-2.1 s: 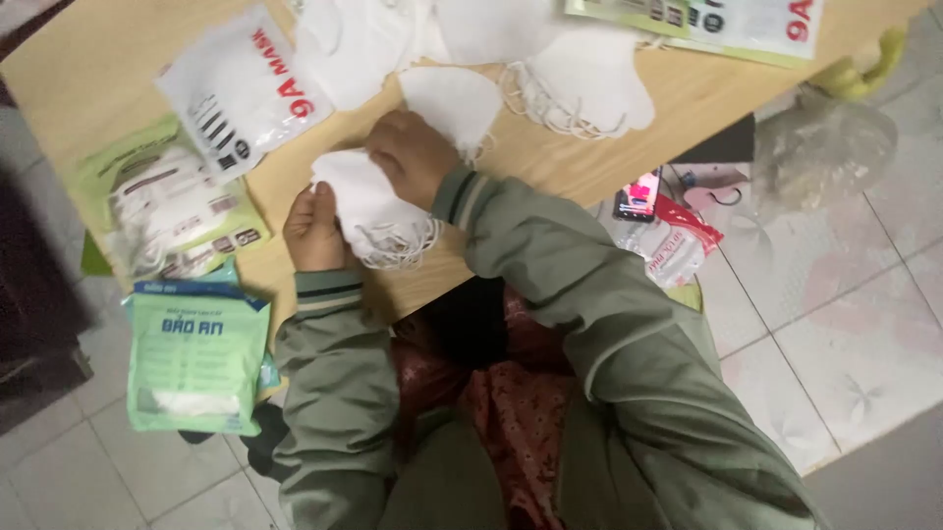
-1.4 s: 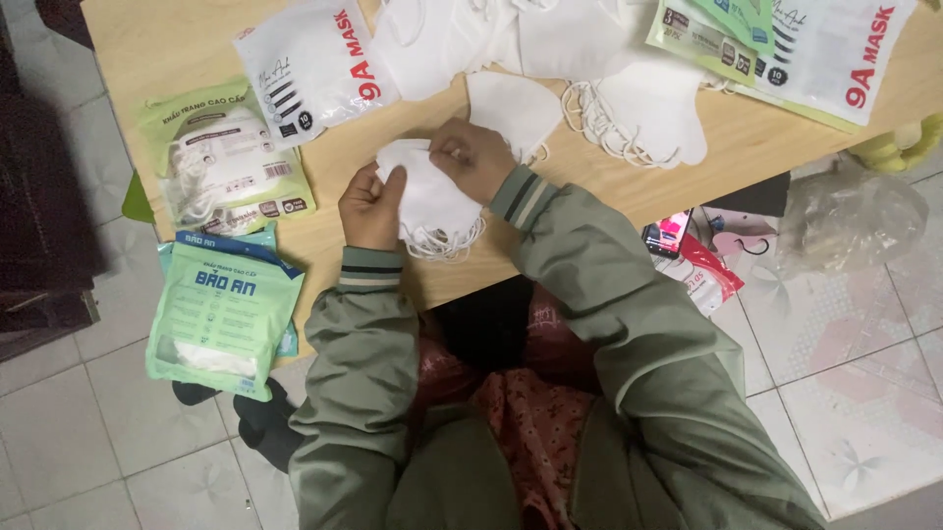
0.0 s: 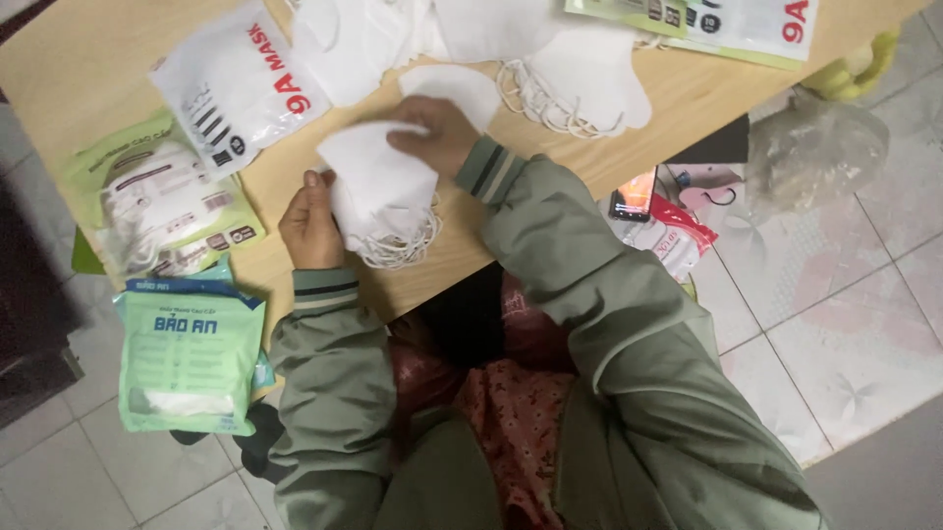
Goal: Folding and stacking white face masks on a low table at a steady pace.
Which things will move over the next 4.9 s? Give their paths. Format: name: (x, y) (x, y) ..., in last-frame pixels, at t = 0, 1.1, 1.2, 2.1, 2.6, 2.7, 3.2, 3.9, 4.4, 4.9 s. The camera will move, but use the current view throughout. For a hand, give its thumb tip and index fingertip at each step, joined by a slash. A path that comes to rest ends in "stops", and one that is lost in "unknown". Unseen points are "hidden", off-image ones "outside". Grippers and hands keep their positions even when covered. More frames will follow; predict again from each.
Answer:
stack of white face masks: (383, 213) (378, 204) (379, 203) (381, 203) (382, 212) (382, 212) (381, 211) (382, 206) (367, 199) (369, 197)
white face mask: (454, 91) (435, 103) (436, 103) (433, 102) (371, 183) (371, 183) (379, 177) (374, 190) hidden hidden
white face mask: hidden hidden hidden hidden (444, 98) (444, 98) (444, 98) (444, 98) (431, 101) (419, 98)
left hand: (310, 176)/(334, 176) (331, 182)/(328, 221) (333, 181)/(344, 202) (334, 182)/(341, 180) (330, 177)/(326, 170) (328, 184)/(337, 183) (326, 182)/(333, 178) (336, 180)/(340, 164) (313, 180)/(332, 191) (312, 178)/(328, 177)
right hand: (387, 132)/(389, 129) (448, 111)/(461, 69) (451, 110)/(459, 76) (450, 102)/(443, 51) (386, 186)/(354, 125) (371, 194)/(352, 123) (359, 164)/(373, 153) (358, 169)/(369, 151) (446, 107)/(459, 63) (442, 67)/(443, 58)

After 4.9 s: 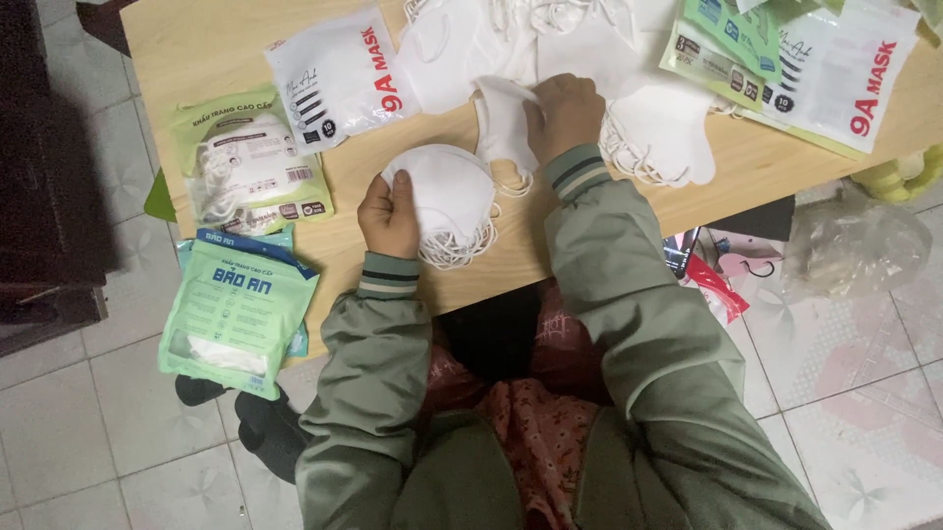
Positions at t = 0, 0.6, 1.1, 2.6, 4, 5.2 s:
white face mask: (507, 124) (451, 175) (444, 185) hidden hidden hidden
white face mask: hidden (519, 114) (519, 114) (461, 167) hidden hidden
white face mask: hidden hidden hidden (516, 109) (502, 113) (440, 181)
left hand: (399, 175)/(411, 176) (398, 174)/(406, 165) stops
right hand: (530, 101)/(532, 94) (463, 154)/(467, 150) (466, 147)/(472, 141) (482, 143)/(486, 138) (521, 114)/(524, 110) (449, 183)/(442, 143)

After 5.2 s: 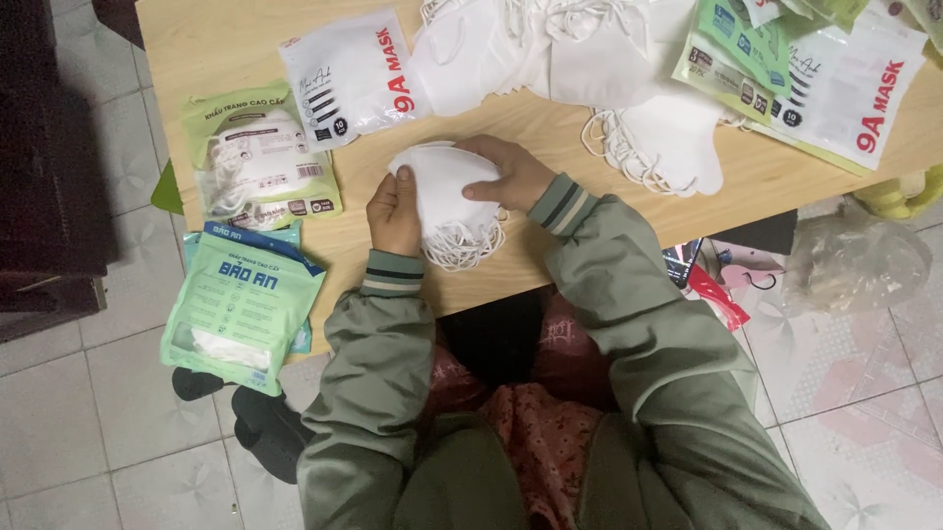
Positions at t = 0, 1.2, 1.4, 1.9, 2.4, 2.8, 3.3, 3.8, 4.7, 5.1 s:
stack of white face masks: (451, 203) (504, 135) (528, 113) (512, 119) stops
small stack of white face masks: hidden (399, 168) (427, 171) (446, 174) (427, 174) (414, 172) (427, 188) (426, 202) (448, 196) (429, 181)
white face mask: hidden hidden hidden hidden (511, 110) (494, 122) (440, 158) (425, 191) hidden hidden
left hand: (401, 173)/(413, 168) (364, 170)/(361, 155) (398, 167)/(397, 155) (420, 163)/(416, 148) (401, 161)/(404, 149) (378, 156)/(370, 186) (394, 161)/(365, 191) (398, 166)/(396, 152) (416, 174)/(425, 159) (399, 162)/(404, 147)
right hand: (460, 186)/(454, 146) (483, 185)/(460, 149) (495, 180)/(492, 120) (522, 110)/(548, 70) (515, 112)/(507, 85) (521, 103)/(514, 98) (459, 130)/(459, 132) (426, 174)/(427, 155) (518, 108)/(534, 49) (532, 94)/(532, 55)

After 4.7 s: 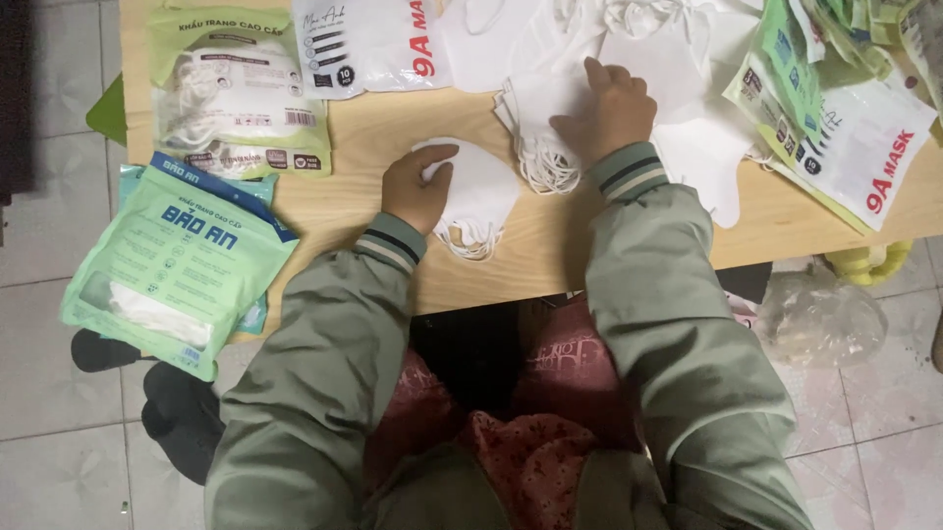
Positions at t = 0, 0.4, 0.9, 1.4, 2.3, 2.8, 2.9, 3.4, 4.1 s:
small stack of white face masks: (471, 194) (458, 174) (459, 183) (464, 170) (463, 174) (461, 171) stops
white face mask: (550, 106) (547, 103) (489, 146) (464, 155) hidden hidden hidden hidden hidden
left hand: (443, 165)/(455, 150) (430, 148)/(438, 132) (446, 137)/(442, 126) (435, 138)/(411, 171) (435, 143)/(442, 156) (431, 142)/(422, 140) (431, 142)/(424, 141) (429, 137)/(434, 123) (425, 134)/(414, 166)
right hand: (559, 119)/(588, 61) (578, 107)/(587, 66) (522, 120)/(518, 119) (551, 116)/(590, 65) (549, 119)/(575, 85) (555, 126)/(581, 95) (557, 125)/(569, 111) (560, 126)/(572, 94) (563, 124)/(571, 85)

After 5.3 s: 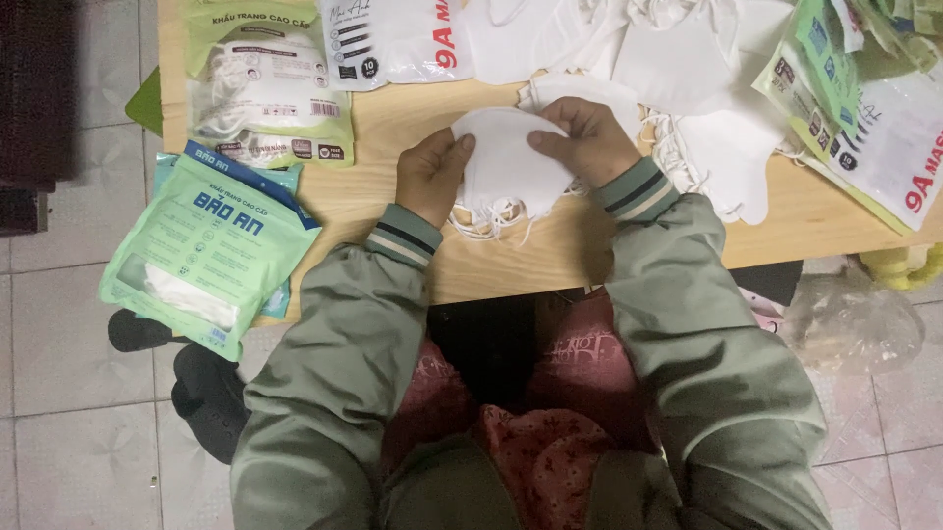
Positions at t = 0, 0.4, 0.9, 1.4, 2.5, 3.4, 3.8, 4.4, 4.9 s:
small stack of white face masks: (489, 177) (497, 164) (492, 156) (476, 143) (481, 148) (466, 156) (475, 164) (485, 146) (468, 146)
white face mask: hidden hidden (569, 102) (569, 102) (573, 100) (475, 156) (475, 161) hidden hidden
white face mask: hidden hidden hidden hidden hidden (651, 115) (651, 115) (651, 115) (627, 109)
left hand: (469, 140)/(479, 140) (466, 137)/(452, 173) (456, 130)/(433, 166) (437, 118)/(420, 159) (442, 125)/(427, 164) (440, 124)/(418, 158) (464, 135)/(454, 146) (453, 121)/(444, 124) (434, 121)/(422, 144)
right hand: (528, 135)/(533, 131) (541, 117)/(542, 112) (578, 117)/(605, 118) (568, 91)/(569, 87) (572, 116)/(572, 95) (482, 133)/(497, 132) (476, 139)/(488, 135) (549, 121)/(578, 94) (579, 128)/(575, 104)

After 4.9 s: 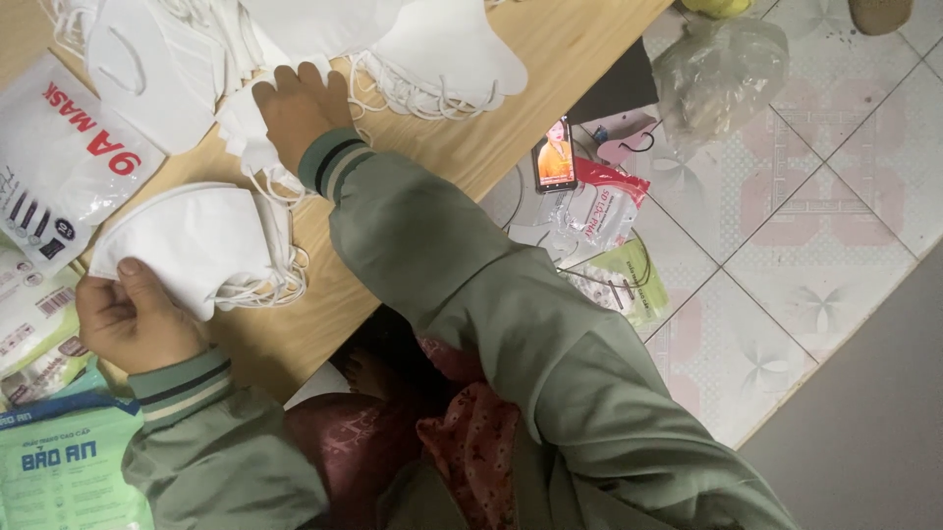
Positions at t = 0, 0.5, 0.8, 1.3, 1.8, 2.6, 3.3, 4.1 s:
small stack of white face masks: (192, 247) (193, 247) (194, 247) (211, 268) (214, 265) (212, 261) (209, 261) (225, 254)
white face mask: (268, 118) (267, 121) (260, 140) (200, 261) (205, 259) hidden hidden hidden
white face mask: hidden hidden hidden (286, 110) (286, 110) (259, 126) (213, 183) (211, 242)
left hand: (123, 262)/(138, 287) (128, 261)/(137, 296) (124, 263)/(135, 300) (135, 260)/(148, 251) (143, 253)/(174, 278) (156, 265)/(83, 243) (151, 258)/(144, 242) (151, 247)/(168, 238)
right hand: (304, 128)/(278, 110) (296, 125)/(277, 124) (279, 126)/(225, 100) (175, 244)/(162, 211) (190, 241)/(179, 210) (268, 139)/(278, 83) (200, 152)/(194, 150) (268, 133)/(254, 73)

